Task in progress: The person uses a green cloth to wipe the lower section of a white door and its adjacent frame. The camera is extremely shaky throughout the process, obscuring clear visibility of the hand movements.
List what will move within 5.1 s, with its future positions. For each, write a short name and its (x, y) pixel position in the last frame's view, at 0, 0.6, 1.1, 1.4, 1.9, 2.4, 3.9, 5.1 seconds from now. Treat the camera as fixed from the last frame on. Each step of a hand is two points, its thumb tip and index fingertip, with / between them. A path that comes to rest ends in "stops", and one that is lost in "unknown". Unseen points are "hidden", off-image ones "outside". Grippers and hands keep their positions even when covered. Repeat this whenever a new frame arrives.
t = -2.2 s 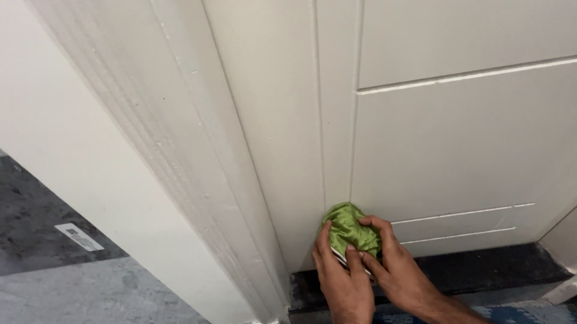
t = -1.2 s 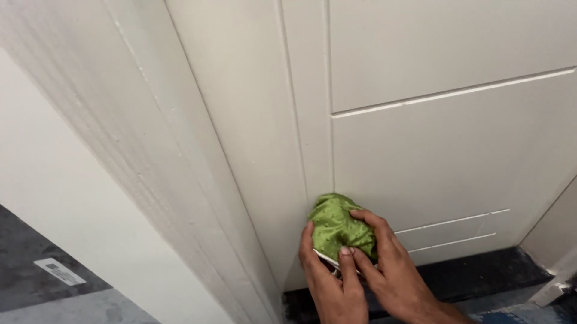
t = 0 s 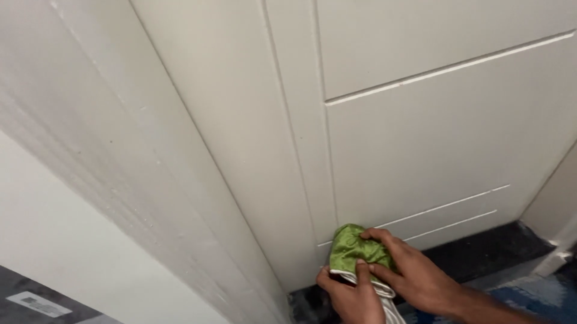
green satin cloth with white lining: (359, 257) (344, 267) (345, 265) (364, 258) (339, 265) (325, 274) (320, 271) (296, 280)
left hand: (356, 256)/(324, 261) (328, 273)/(308, 268) (335, 277)/(311, 264) (357, 268)/(334, 254) (331, 274)/(309, 262) (308, 279)/(297, 273) (309, 282)/(295, 276) (290, 289)/(308, 270)
right hand: (368, 264)/(362, 229) (360, 276)/(350, 236) (363, 281)/(346, 238) (379, 274)/(362, 233) (354, 279)/(343, 238) (341, 288)/(327, 249) (336, 279)/(319, 238) (297, 285)/(280, 249)

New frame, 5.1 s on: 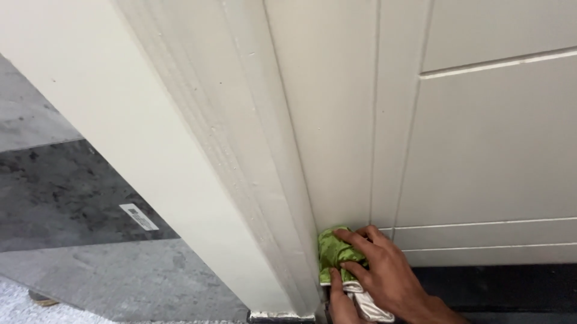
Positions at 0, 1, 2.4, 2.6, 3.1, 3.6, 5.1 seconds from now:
green satin cloth with white lining: (343, 261) (390, 258) (435, 267) (450, 255) (451, 244) (447, 264) (441, 265)
left hand: (333, 268)/(354, 255) (387, 268)/(359, 253) (439, 276)/(393, 254) (467, 277)/(408, 239) (472, 272)/(423, 235) (427, 264)/(409, 260) (441, 281)/(412, 246)
right hand: (346, 264)/(334, 226) (404, 265)/(408, 232) (441, 263)/(447, 240) (459, 257)/(460, 225) (460, 253)/(462, 239) (459, 266)/(456, 257) (454, 265)/(449, 250)

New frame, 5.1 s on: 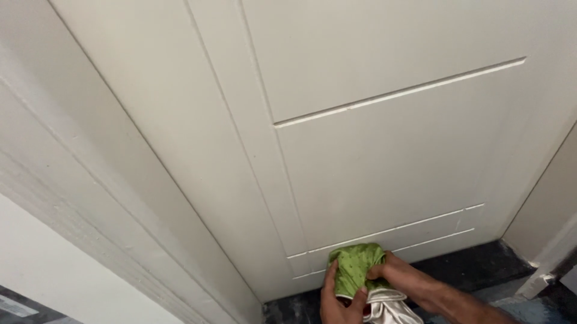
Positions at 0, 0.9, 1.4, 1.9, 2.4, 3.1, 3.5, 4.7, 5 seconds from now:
green satin cloth with white lining: (360, 274) (370, 268) (365, 277) (337, 268) (328, 273) (321, 278) (339, 277) (352, 271) (357, 277)
left hand: (362, 290)/(336, 261) (375, 289)/(338, 257) (370, 288)/(349, 267) (347, 287)/(304, 256) (334, 290)/(299, 260) (326, 295)/(298, 271) (343, 290)/(320, 272) (363, 293)/(324, 265) (366, 298)/(330, 272)
right hand: (367, 273)/(365, 259) (369, 269)/(364, 256) (366, 279)/(367, 279) (338, 266)/(341, 254) (328, 272)/(327, 260) (321, 286)/(324, 279) (341, 282)/(349, 282) (354, 272)/(349, 265) (359, 279)/(353, 280)

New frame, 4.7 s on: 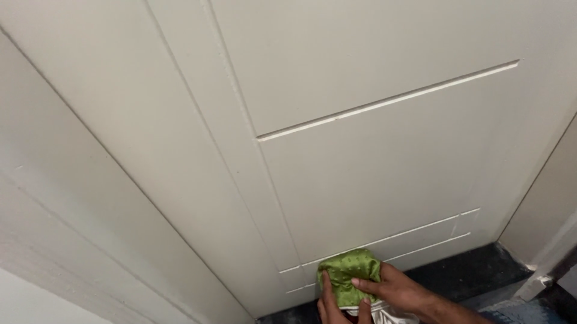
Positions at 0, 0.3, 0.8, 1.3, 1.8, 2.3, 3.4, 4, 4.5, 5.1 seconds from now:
green satin cloth with white lining: (352, 279) (357, 285) (361, 289) (372, 266) (378, 273) (388, 285) (407, 253) (414, 268) (428, 267) (437, 250)
left hand: (364, 302)/(322, 274) (366, 306)/(329, 280) (362, 299)/(341, 291) (379, 287)/(344, 263) (383, 295)/(350, 269) (393, 297)/(360, 273) (414, 277)/(381, 239) (413, 281)/(382, 256) (417, 265)/(393, 256) (436, 270)/(407, 240)
right hand: (354, 281)/(348, 274) (359, 288)/(353, 288) (364, 290)/(366, 295) (371, 263)/(371, 265) (382, 270)/(378, 264) (388, 278)/(384, 272) (417, 235)/(417, 253) (415, 248)/(411, 263) (429, 244)/(432, 270) (440, 233)/(438, 248)

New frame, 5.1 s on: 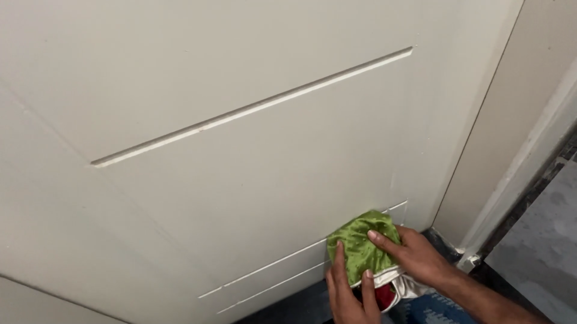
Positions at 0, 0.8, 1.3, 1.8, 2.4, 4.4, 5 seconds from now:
green satin cloth with white lining: (368, 250) (384, 264) (401, 231) (399, 224) (409, 238) (412, 156) (371, 209)
left hand: (366, 273)/(337, 244) (376, 276)/(356, 263) (398, 259)/(369, 230) (418, 253)/(379, 225) (414, 251)/(384, 233) (398, 182)/(360, 145) (359, 229)/(334, 200)
right hand: (370, 233)/(372, 245) (386, 243)/(409, 259) (403, 205)/(415, 224) (418, 204)/(406, 211) (426, 222)/(416, 244) (422, 168)/(443, 138) (382, 202)/(400, 181)

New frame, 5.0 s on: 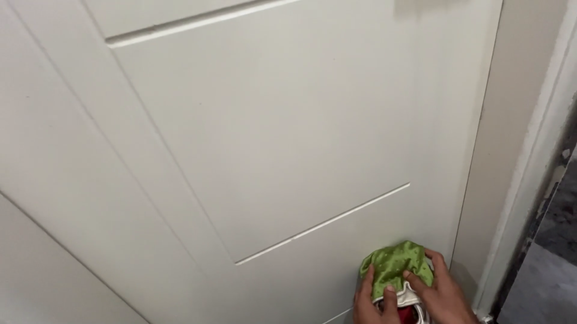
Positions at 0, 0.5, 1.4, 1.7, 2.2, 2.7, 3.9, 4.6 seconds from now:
green satin cloth with white lining: (398, 274) (368, 271) (360, 299) (342, 277) (334, 294) (325, 316) (295, 300) (243, 272)
left hand: (389, 291)/(368, 266) (364, 299)/(350, 261) (342, 301)/(332, 286) (328, 297)/(311, 262) (324, 319)/(310, 279) (306, 316)/(296, 301) (285, 315)/(272, 296) (225, 291)/(200, 256)
right hand: (406, 270)/(420, 252) (384, 269)/(380, 246) (362, 285)/(366, 272) (352, 271)/(351, 247) (346, 293)/(348, 268) (331, 299)/(339, 284) (296, 306)/(304, 284) (245, 258)/(254, 234)

